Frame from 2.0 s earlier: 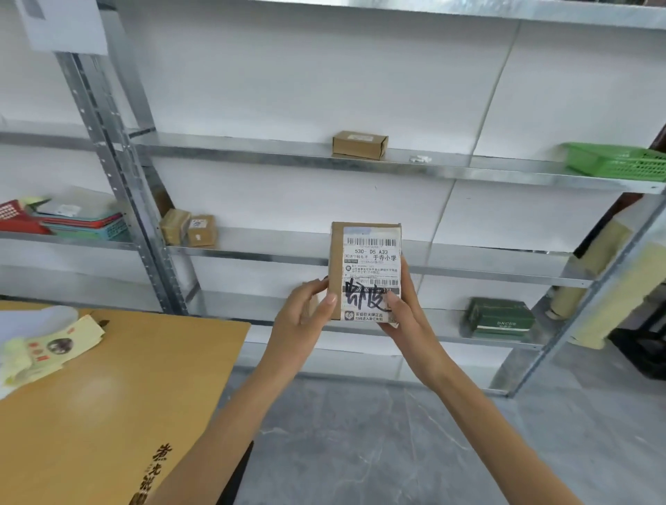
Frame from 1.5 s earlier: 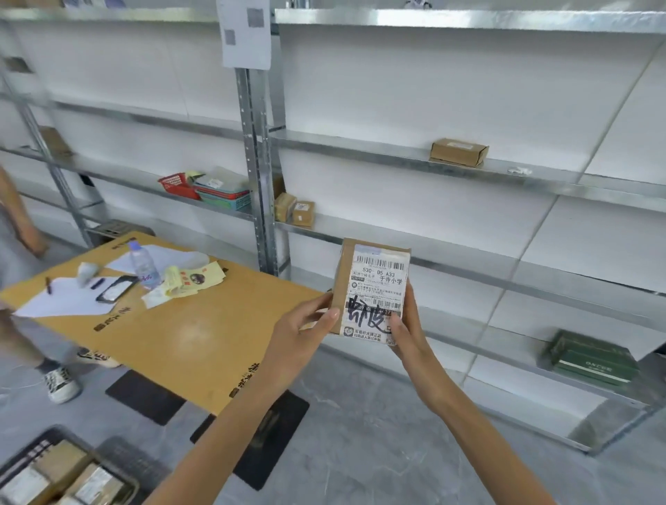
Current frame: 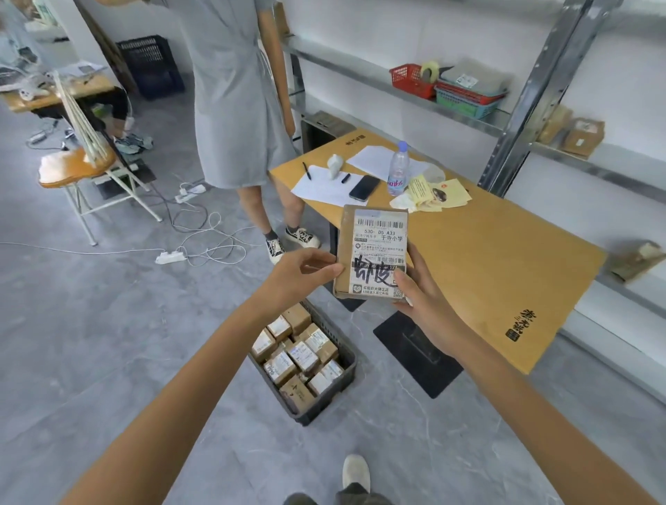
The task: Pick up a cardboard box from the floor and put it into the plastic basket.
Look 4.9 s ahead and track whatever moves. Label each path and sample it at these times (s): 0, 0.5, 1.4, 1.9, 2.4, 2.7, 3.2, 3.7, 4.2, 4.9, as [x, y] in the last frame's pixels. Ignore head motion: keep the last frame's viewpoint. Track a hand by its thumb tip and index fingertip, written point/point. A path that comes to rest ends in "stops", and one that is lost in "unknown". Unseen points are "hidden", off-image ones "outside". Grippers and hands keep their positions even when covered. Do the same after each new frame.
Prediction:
cardboard box with black handwriting on its label: [373, 253] [286, 211] [281, 233] [303, 291] [314, 346] [314, 356] [312, 356] [311, 362] [310, 364] [305, 353]
cardboard box with blue-edged white label: [303, 356] [303, 356] [303, 356] [303, 356] [303, 356] [304, 354] [300, 355] [301, 351] [300, 350] [294, 338]
left hand: [341, 265]/[337, 258] [274, 200]/[271, 189] [280, 238]/[276, 229] [281, 286]/[284, 286] [292, 340]/[303, 329] [288, 352]/[310, 342] [291, 356]/[305, 341] [307, 365]/[304, 337] [305, 365]/[302, 338] [291, 346]/[296, 328]
right hand: [390, 270]/[403, 236] [304, 222]/[315, 210] [269, 254]/[315, 237] [293, 304]/[325, 299] [305, 359]/[332, 350] [307, 373]/[330, 356] [306, 373]/[329, 355] [304, 383]/[324, 361] [302, 386]/[323, 364] [302, 370]/[319, 349]

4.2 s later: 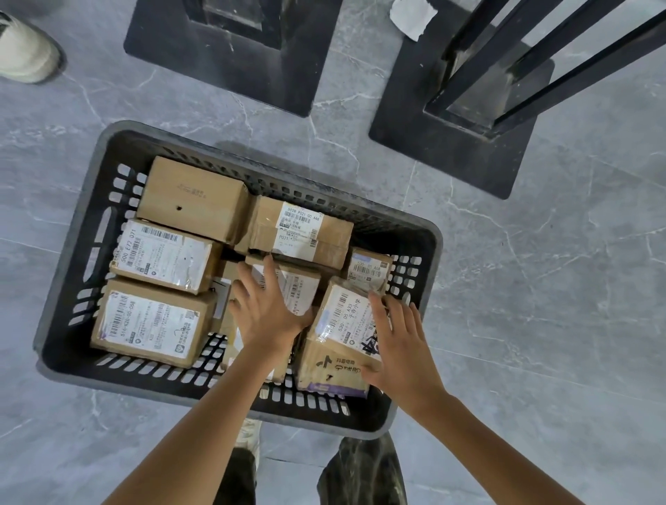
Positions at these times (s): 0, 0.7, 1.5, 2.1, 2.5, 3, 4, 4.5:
cardboard box with black handwriting on its label: [349, 320] [312, 298] [311, 298] [309, 296] [315, 309] [315, 309] hidden hidden
cardboard box with blue-edged white label: [285, 288] [255, 278] [249, 281] [250, 285] [250, 285] [250, 285] hidden hidden
left hand: [319, 309]/[266, 256] [255, 291]/[236, 244] [252, 327]/[257, 279] [283, 332]/[276, 290] [258, 315]/[258, 262] [121, 304]/[135, 153] unknown
right hand: [354, 370]/[371, 296] [325, 331]/[330, 259] [302, 329]/[320, 255] [322, 322]/[313, 257] [366, 305]/[386, 242] [405, 322]/[444, 221] unknown

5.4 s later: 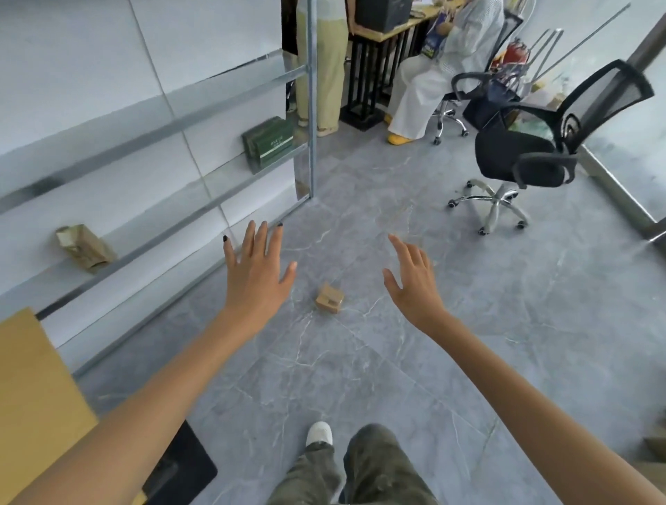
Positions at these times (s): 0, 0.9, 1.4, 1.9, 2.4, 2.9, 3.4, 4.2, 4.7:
small taped cardboard box with red print: [330, 299] [330, 299] [330, 297] [332, 230] [283, 61] [185, 9] [133, 21] [95, 135] outside
left hand: [292, 257]/[277, 222] [317, 252]/[314, 247] [321, 301]/[316, 298] [316, 234]/[317, 232] [263, 65]/[267, 52] outside/[138, 3] [87, 22]/[81, 20] [49, 176]/[31, 177] outside
right hand: [386, 268]/[392, 235] [359, 265]/[358, 265] [339, 302]/[338, 300] [347, 235]/[343, 229] [313, 66]/[306, 57] outside/[211, 13] [166, 1]/[174, 5] [140, 97]/[125, 84] outside

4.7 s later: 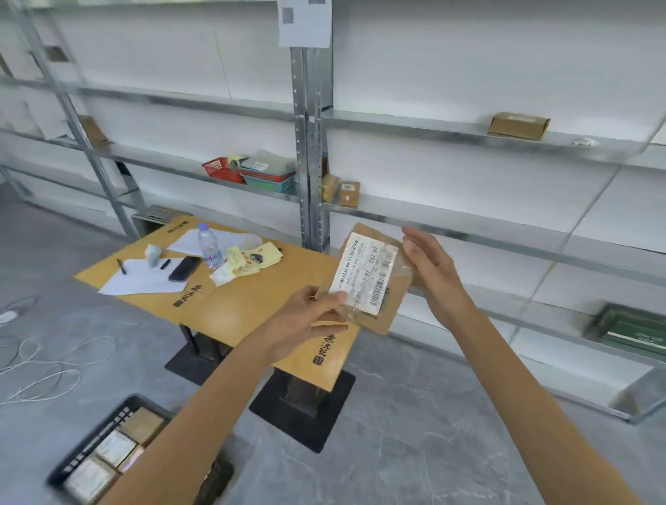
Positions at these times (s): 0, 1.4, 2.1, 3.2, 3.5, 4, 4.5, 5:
small taped cardboard box with red print: [367, 278] [56, 370] [102, 355] [140, 435] [162, 430] [163, 435] [188, 451] [187, 453]
left hand: [349, 296]/[342, 292] [11, 364]/[17, 363] [81, 349]/[75, 348] [132, 422]/[134, 429] [144, 435]/[155, 430] [144, 441]/[151, 435] [161, 475]/[172, 444] [155, 476]/[168, 450]
right hand: [402, 239]/[399, 229] [87, 365]/[109, 355] [121, 356]/[136, 348] [149, 433]/[153, 440] [163, 435]/[177, 433] [165, 438]/[179, 439] [188, 461]/[205, 454] [192, 466]/[206, 454]

